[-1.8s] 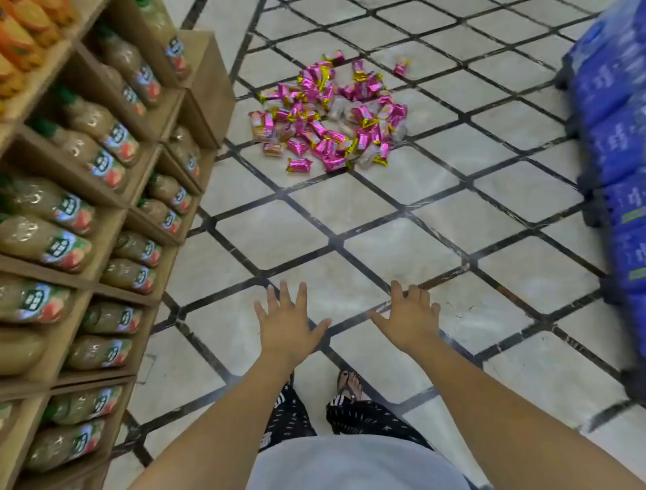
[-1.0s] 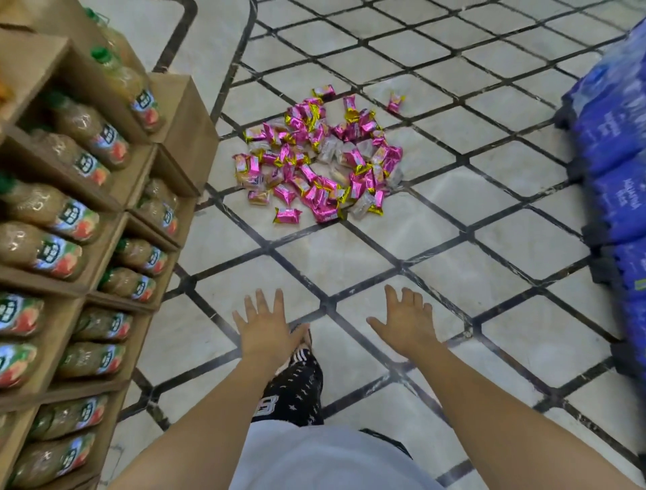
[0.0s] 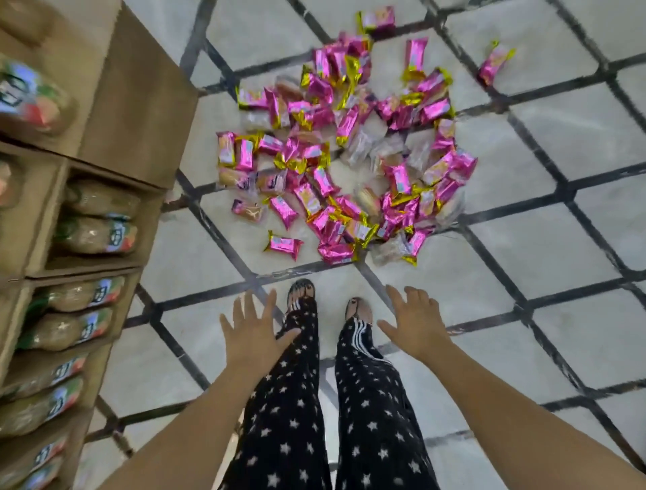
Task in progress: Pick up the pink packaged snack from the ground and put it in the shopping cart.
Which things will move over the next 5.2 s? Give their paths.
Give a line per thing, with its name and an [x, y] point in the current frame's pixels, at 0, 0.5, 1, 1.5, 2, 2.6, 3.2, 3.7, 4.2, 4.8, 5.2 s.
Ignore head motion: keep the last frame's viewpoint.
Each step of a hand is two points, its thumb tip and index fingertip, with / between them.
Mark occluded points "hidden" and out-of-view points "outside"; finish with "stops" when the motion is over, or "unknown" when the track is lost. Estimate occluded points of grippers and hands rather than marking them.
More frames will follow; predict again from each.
pink and gold snack packet: [284, 245] [284, 245] [292, 247] [283, 230] [305, 217] outside outside outside outside outside outside
pink and gold snack packet: [336, 253] [336, 253] [331, 257] [326, 230] [377, 224] outside outside outside outside outside outside
left hand: [298, 323]/[270, 285] [293, 260]/[290, 232] [291, 262]/[292, 236] [291, 244]/[277, 211] [320, 225]/[274, 162] unknown
right hand: [379, 310]/[389, 280] [336, 267]/[328, 243] [335, 270]/[328, 244] [323, 241]/[328, 212] [361, 241]/[393, 180] outside outside outside outside outside outside

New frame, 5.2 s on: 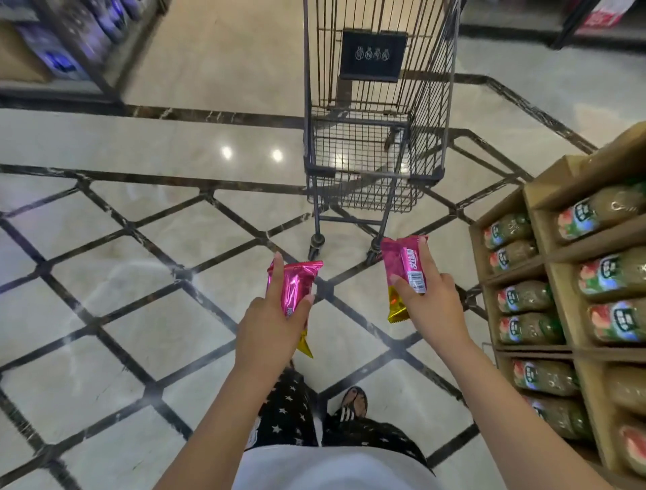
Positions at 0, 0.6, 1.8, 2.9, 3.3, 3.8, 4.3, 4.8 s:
pink and gold snack packet: [297, 287] [318, 112] [352, 95] [352, 95] hidden hidden hidden hidden
pink and gold snack packet: [405, 270] [384, 137] [396, 121] [396, 121] hidden hidden hidden hidden
left hand: [309, 290]/[274, 249] [328, 123]/[309, 77] [367, 113]/[357, 90] [382, 346]/[421, 329] outside outside outside outside
right hand: [395, 272]/[424, 235] [377, 137]/[410, 112] [397, 126]/[421, 116] [392, 405]/[423, 445] outside outside outside outside

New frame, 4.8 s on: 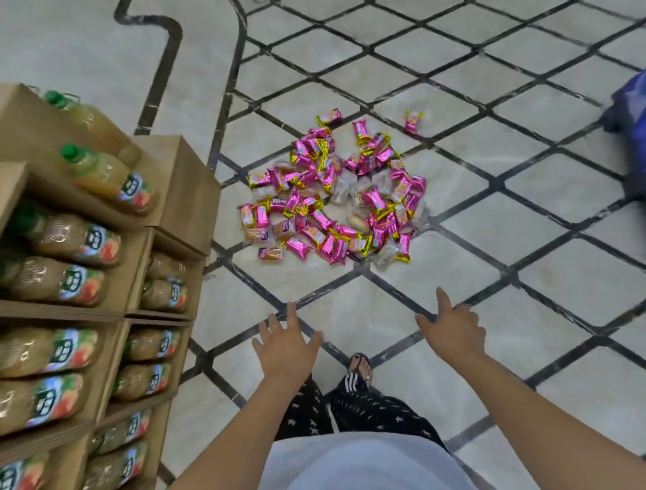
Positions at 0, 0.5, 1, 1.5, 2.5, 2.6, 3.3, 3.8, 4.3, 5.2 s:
pink and gold snack packet: [297, 245] [297, 245] [297, 245] [297, 245] [301, 233] [301, 224] [318, 157] [352, 146] [360, 194] outside
pink and gold snack packet: [339, 250] [339, 250] [339, 250] [339, 250] [341, 233] [342, 225] [381, 180] [393, 194] [375, 298] outside
left hand: [318, 327]/[288, 300] [295, 242]/[272, 225] [301, 230]/[283, 221] [312, 245]/[295, 239] [309, 240]/[299, 218] [310, 231]/[300, 208] [334, 155]/[320, 126] [364, 142]/[359, 103] [363, 185]/[385, 164] outside
right hand: [419, 311]/[443, 285] [370, 232]/[389, 218] [345, 230]/[358, 220] [332, 252]/[347, 238] [334, 230]/[348, 211] [335, 222]/[348, 202] [371, 165]/[388, 135] [382, 166]/[414, 139] [377, 264]/[429, 265] outside

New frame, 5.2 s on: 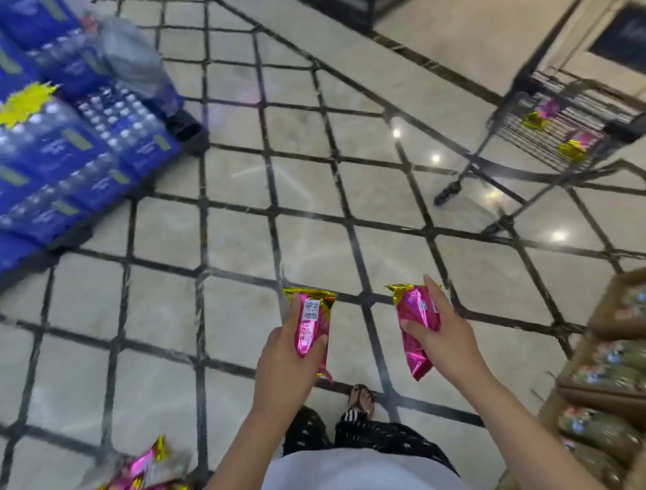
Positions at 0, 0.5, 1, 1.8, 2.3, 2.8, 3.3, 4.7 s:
pink and gold snack packet: [311, 321] [381, 212] [438, 137] [572, 58] [573, 78] [571, 113] [571, 113] hidden
pink and gold snack packet: [417, 323] [469, 255] [515, 208] [607, 126] [593, 139] [592, 142] [592, 142] hidden
left hand: [321, 332]/[302, 289] [395, 199]/[388, 164] [461, 113]/[460, 78] [615, 19]/outside [618, 33]/[618, 12] [612, 67]/[611, 55] outside outside
right hand: [402, 319]/[424, 270] [465, 217]/[502, 189] [524, 148]/[564, 131] outside [638, 57]/outside [631, 91]/outside outside outside

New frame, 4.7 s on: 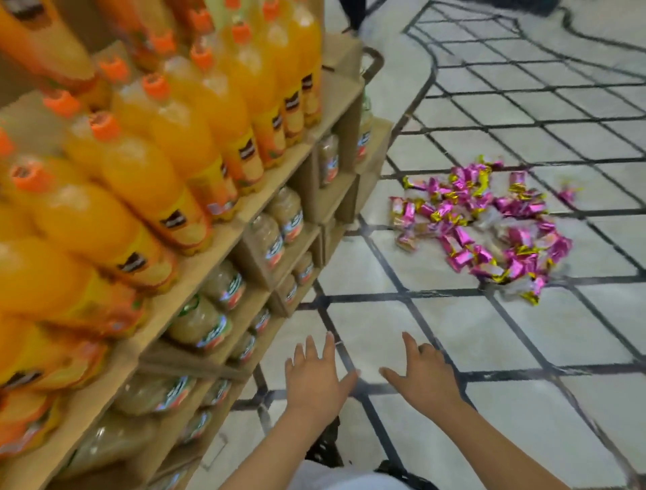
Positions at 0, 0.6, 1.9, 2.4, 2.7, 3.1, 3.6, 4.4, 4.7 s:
clear-wrapped cake with pink and black label: hidden [428, 230] [428, 230] [428, 230] [431, 233] [452, 205] [497, 137] [544, 81] [566, 107]
pink and gold snack packet: hidden [447, 245] [447, 245] [447, 245] [446, 242] [471, 221] [529, 154] [590, 123] [593, 162]
left hand: [358, 365]/[328, 328] [439, 241]/[418, 219] [451, 205]/[447, 192] [429, 241]/[431, 224] [429, 243]/[435, 223] [454, 211]/[453, 198] [498, 147]/[496, 124] [545, 92]/[550, 65] [561, 120]/[582, 93]
right hand: [381, 362]/[407, 328] [462, 250]/[485, 246] [475, 222]/[486, 218] [440, 246]/[448, 239] [441, 246]/[448, 233] [467, 223]/[476, 212] [522, 157]/[537, 143] [575, 125]/[617, 110] [579, 160]/[625, 158]

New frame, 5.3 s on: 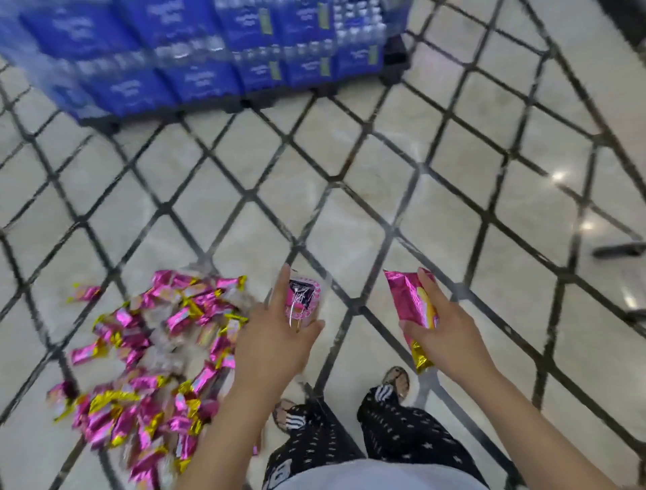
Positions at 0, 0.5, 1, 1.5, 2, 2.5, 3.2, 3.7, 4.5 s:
clear-wrapped cake with pink and black label: [301, 300] [537, 270] outside outside outside outside outside outside hidden
pink and gold snack packet: [412, 305] [597, 329] outside outside outside outside outside outside hidden
left hand: [320, 316]/[282, 261] [541, 296]/[532, 229] outside outside outside outside outside outside outside
right hand: [401, 316]/[420, 266] [616, 325]/outside outside outside outside outside outside outside outside/[599, 287]

